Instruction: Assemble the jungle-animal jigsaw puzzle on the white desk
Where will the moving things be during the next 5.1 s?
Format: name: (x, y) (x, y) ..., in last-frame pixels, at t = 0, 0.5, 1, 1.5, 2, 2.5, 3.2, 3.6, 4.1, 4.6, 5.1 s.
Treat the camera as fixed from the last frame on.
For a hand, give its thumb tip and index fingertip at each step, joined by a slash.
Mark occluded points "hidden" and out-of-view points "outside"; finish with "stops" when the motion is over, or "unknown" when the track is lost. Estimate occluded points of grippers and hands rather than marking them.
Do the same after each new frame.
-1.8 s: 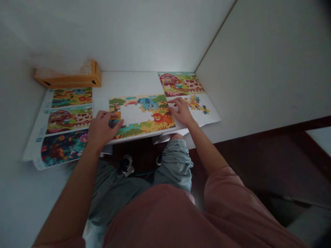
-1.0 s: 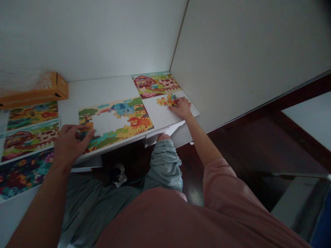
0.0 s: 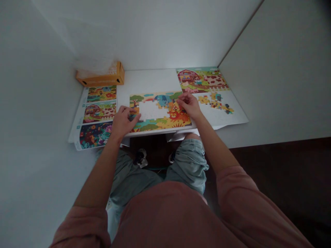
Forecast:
orange and yellow puzzle piece: (181, 101) (183, 100) (178, 106) (176, 111) (147, 107) (143, 107) stops
yellow puzzle piece with red and dark markings: hidden hidden hidden hidden hidden hidden hidden hidden hidden (221, 105) (188, 98)
left hand: (139, 117)/(138, 112) (134, 114)/(133, 108) (134, 114)/(135, 111) (134, 114)/(135, 111) (134, 116)/(134, 110) (134, 117)/(134, 108) (135, 118)/(134, 108) (136, 117)/(136, 108) (142, 116)/(139, 106) (145, 117)/(142, 106) (140, 114)/(138, 106)
right hand: (181, 100)/(181, 98) (182, 99)/(182, 97) (179, 109)/(181, 102) (179, 116)/(180, 106) (151, 112)/(150, 103) (144, 110)/(142, 103) (144, 110)/(143, 104) (162, 106)/(159, 99) (223, 110)/(228, 103) (223, 108)/(228, 103) (196, 102)/(200, 93)

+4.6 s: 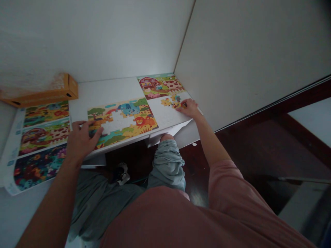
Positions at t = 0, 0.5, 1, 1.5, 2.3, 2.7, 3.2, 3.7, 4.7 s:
yellow puzzle piece with red and dark markings: (178, 107) (144, 106) (133, 114) (134, 116) (135, 118) (135, 118) (132, 120) (132, 121) (122, 124)
left hand: (102, 132)/(97, 121) (95, 131)/(93, 122) (93, 131)/(91, 122) (90, 131)/(92, 124) (87, 131)/(93, 126) stops
right hand: (179, 109)/(183, 104) (151, 108)/(153, 99) (139, 110)/(137, 109) (139, 110)/(136, 109) (138, 111)/(136, 111) (138, 110)/(136, 111) (136, 114)/(133, 113) (137, 115)/(135, 110) (129, 127)/(123, 121)

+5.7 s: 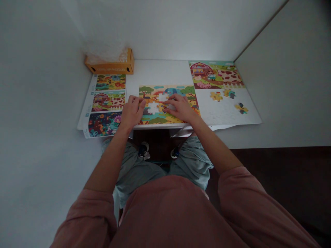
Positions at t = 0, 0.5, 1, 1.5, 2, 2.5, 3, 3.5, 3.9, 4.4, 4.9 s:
yellow puzzle piece with red and dark markings: (161, 107) (161, 107) (163, 107) (162, 101) stops
mostly yellow puzzle piece: (216, 96) (216, 96) (216, 96) (216, 96) (216, 96) (216, 96) (216, 96) (216, 96) (219, 95) (217, 95) (187, 100)
right hand: (168, 110)/(165, 103) (168, 112)/(166, 103) (166, 114)/(166, 103) (165, 109)/(165, 96) (165, 102)/(164, 93) (165, 106)/(161, 99) (164, 109)/(160, 99) (222, 105)/(225, 98) (221, 100)/(229, 95) (225, 100)/(229, 92) (197, 102)/(195, 94)

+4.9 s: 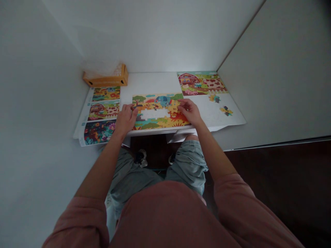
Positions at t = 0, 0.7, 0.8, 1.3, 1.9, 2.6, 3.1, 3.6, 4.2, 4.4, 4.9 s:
mostly yellow puzzle piece: (175, 106) (179, 103) (179, 102) (181, 101) (174, 109) (165, 113) stops
yellow and dark blue puzzle piece: (226, 110) (226, 110) (226, 110) (226, 110) (226, 110) (226, 110) (226, 110) (226, 110) (224, 110) (223, 107) (163, 113)
right hand: (182, 107)/(181, 100) (185, 105)/(187, 103) (185, 104)/(190, 100) (187, 103)/(189, 101) (180, 108)/(181, 101) (163, 129)/(165, 115) (161, 128)/(163, 115) (219, 112)/(219, 108) (231, 113)/(235, 110) (228, 112)/(231, 106) (171, 116)/(169, 109)

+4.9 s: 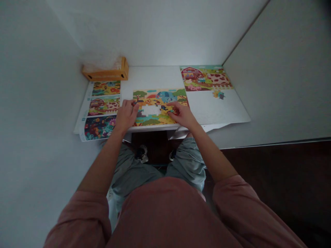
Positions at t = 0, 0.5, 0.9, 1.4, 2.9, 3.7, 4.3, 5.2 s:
yellow and dark blue puzzle piece: (165, 110) (159, 111) (156, 110) (157, 109) stops
teal, grey and yellow puzzle piece: (219, 94) (219, 94) (219, 94) (219, 94) (219, 93) (199, 92) (149, 108) (162, 110)
right hand: (173, 112)/(171, 105) (167, 117)/(163, 113) (157, 127)/(156, 114) (153, 126)/(154, 112) (224, 96)/(229, 91) (204, 93)/(204, 89) (151, 106)/(149, 100) (159, 112)/(159, 105)

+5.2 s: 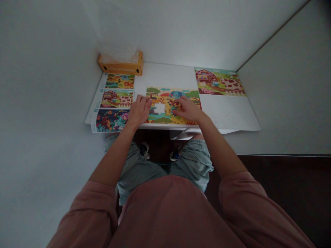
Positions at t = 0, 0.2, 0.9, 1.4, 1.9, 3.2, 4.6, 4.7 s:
teal, grey and yellow puzzle piece: (175, 110) (175, 111) (169, 116) (158, 110) (158, 110) hidden (161, 113) (161, 113)
left hand: (151, 104)/(153, 100) (151, 104)/(153, 100) (151, 103)/(154, 100) (151, 103)/(153, 101) (154, 105)/(155, 102) (174, 118)/(176, 105) (149, 104)/(150, 100) (151, 105)/(151, 101)
right hand: (176, 111)/(176, 104) (176, 114)/(178, 107) (177, 131)/(171, 118) (163, 125)/(160, 111) (162, 125)/(160, 111) (195, 124)/(195, 110) (195, 131)/(201, 114) unknown

